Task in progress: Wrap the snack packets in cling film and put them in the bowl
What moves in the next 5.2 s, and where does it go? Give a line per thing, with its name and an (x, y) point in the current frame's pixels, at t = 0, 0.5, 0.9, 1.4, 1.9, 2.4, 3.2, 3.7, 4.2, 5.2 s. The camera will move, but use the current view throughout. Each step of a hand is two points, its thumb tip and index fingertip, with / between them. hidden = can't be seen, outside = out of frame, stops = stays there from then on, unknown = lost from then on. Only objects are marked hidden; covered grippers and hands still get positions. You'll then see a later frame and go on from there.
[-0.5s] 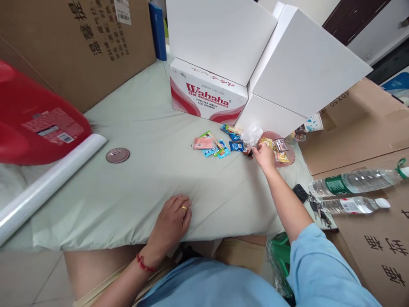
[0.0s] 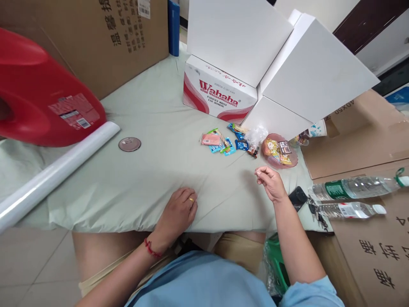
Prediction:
clear cling film sheet: (257, 136) (256, 138) (236, 180) (238, 197) (217, 198) (184, 209) (202, 199) (218, 195) (215, 190) (220, 186)
clear cling film sheet: hidden hidden hidden hidden hidden (246, 167) (263, 134) stops
left hand: (195, 200)/(200, 199) (194, 200)/(199, 201) (192, 199)/(195, 198) (239, 221)/(229, 190) (187, 194)/(189, 202) (157, 201)/(162, 212) (181, 190)/(193, 184) (181, 187)/(194, 190) (187, 192)/(183, 197) (206, 193)/(208, 175)
right hand: (257, 171)/(258, 173) (255, 144)/(251, 142) (259, 189)/(256, 188) (257, 205)/(254, 209) (257, 198)/(255, 198) (247, 170)/(244, 165) (245, 194)/(234, 191) (236, 190)/(241, 182) (242, 194)/(248, 188) (240, 204)/(246, 183)

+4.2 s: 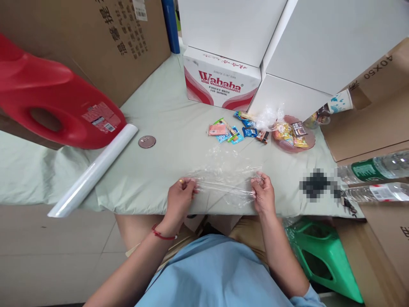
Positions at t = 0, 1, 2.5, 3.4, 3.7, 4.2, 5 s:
clear cling film sheet: (225, 177) (230, 173) (223, 170) (224, 176) (230, 176) (232, 181) (224, 181)
left hand: (197, 179)/(195, 183) (216, 179)/(217, 164) (199, 190)/(201, 173) (194, 193)/(193, 196) (192, 192)/(194, 195) (205, 179)/(209, 175) (211, 172)/(211, 158)
right hand: (251, 179)/(258, 174) (248, 188)/(256, 169) (223, 191)/(221, 170) (233, 185)/(228, 185) (213, 198)/(204, 196) (201, 212)/(196, 209) (228, 160)/(223, 158)

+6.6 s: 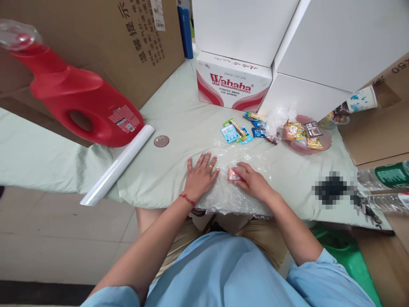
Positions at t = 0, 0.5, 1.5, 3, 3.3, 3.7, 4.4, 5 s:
clear cling film sheet: (235, 183) (243, 179) (243, 170) (235, 170) (232, 172) (235, 171) (250, 175) (236, 171)
left hand: (218, 170)/(217, 157) (207, 170)/(207, 156) (205, 191)/(220, 179) (233, 177)/(237, 173) (216, 173)/(222, 173) (216, 165)/(207, 161) (241, 189)/(246, 177) (239, 189)/(243, 175)
right hand: (235, 181)/(232, 170) (255, 212)/(249, 202) (258, 165)/(255, 168) (238, 164)/(236, 164) (235, 183)/(226, 174) (234, 184)/(224, 175) (257, 178)/(259, 170) (236, 170)/(232, 170)

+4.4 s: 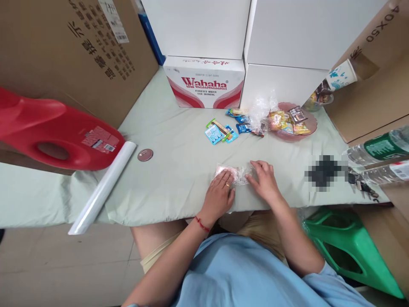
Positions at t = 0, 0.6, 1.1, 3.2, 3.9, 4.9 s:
pink snack packet: (229, 176) (220, 172) (215, 174) (301, 135) stops
clear cling film sheet: (233, 175) (219, 173) (212, 174) (301, 135) stops
clear cling film sheet: (262, 106) (262, 106) (262, 106) (262, 106) (224, 192) (224, 191)
left hand: (233, 189)/(236, 175) (232, 189)/(233, 174) (204, 193)/(212, 189) (201, 189)/(206, 187) (212, 196)/(203, 178) (207, 185)/(204, 188)
right hand: (247, 175)/(249, 166) (225, 171)/(221, 171) (209, 182)/(216, 167) (290, 110)/(293, 116) (242, 206)/(246, 208) (271, 173)/(269, 174)

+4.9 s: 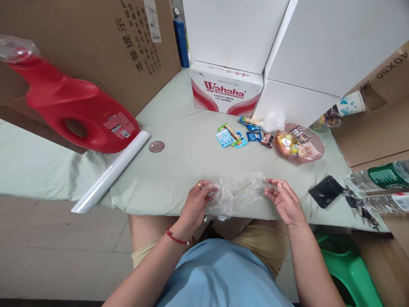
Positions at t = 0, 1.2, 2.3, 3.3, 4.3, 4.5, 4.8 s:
clear cling film sheet: (235, 192) (239, 181) (227, 172) (239, 180) (231, 171) (224, 182) (222, 173)
left hand: (214, 185)/(209, 187) (195, 164)/(189, 169) (189, 184)/(185, 190) (265, 221)/(253, 194) (238, 177)/(234, 180) (212, 169)/(213, 172) (195, 159)/(195, 163)
right hand: (278, 183)/(275, 183) (260, 183)/(260, 186) (263, 176)/(259, 181) (245, 172)/(241, 175) (233, 169)/(231, 173) (237, 168)/(235, 172) (253, 163)/(253, 166)

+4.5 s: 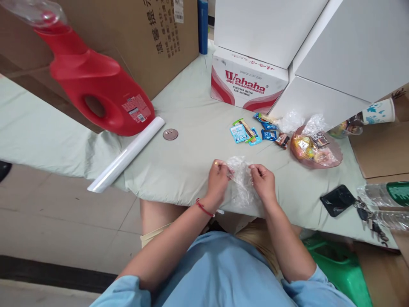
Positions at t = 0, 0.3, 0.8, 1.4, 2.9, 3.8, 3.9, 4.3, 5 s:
clear cling film sheet: (240, 179) (238, 170) (238, 173) (241, 177) (230, 178) (228, 177) (229, 178) (229, 178) (229, 182)
crumpled cling film wad: (316, 125) (316, 125) (316, 125) (316, 125) hidden (295, 121) stops
green-edged snack packet: (246, 129) (246, 129) (246, 129) (246, 129) (246, 129) (250, 131) (256, 131) (261, 136) (226, 169)
left hand: (226, 164)/(227, 167) (210, 152)/(209, 156) (211, 152)/(210, 156) (219, 156)/(221, 153) (220, 162)/(218, 150) (220, 162)/(219, 150) (220, 162)/(220, 150) (220, 162)/(219, 150) (216, 160)/(219, 150)
right hand: (251, 166)/(248, 170) (268, 163)/(266, 166) (282, 160)/(281, 157) (205, 204)/(202, 188) unknown

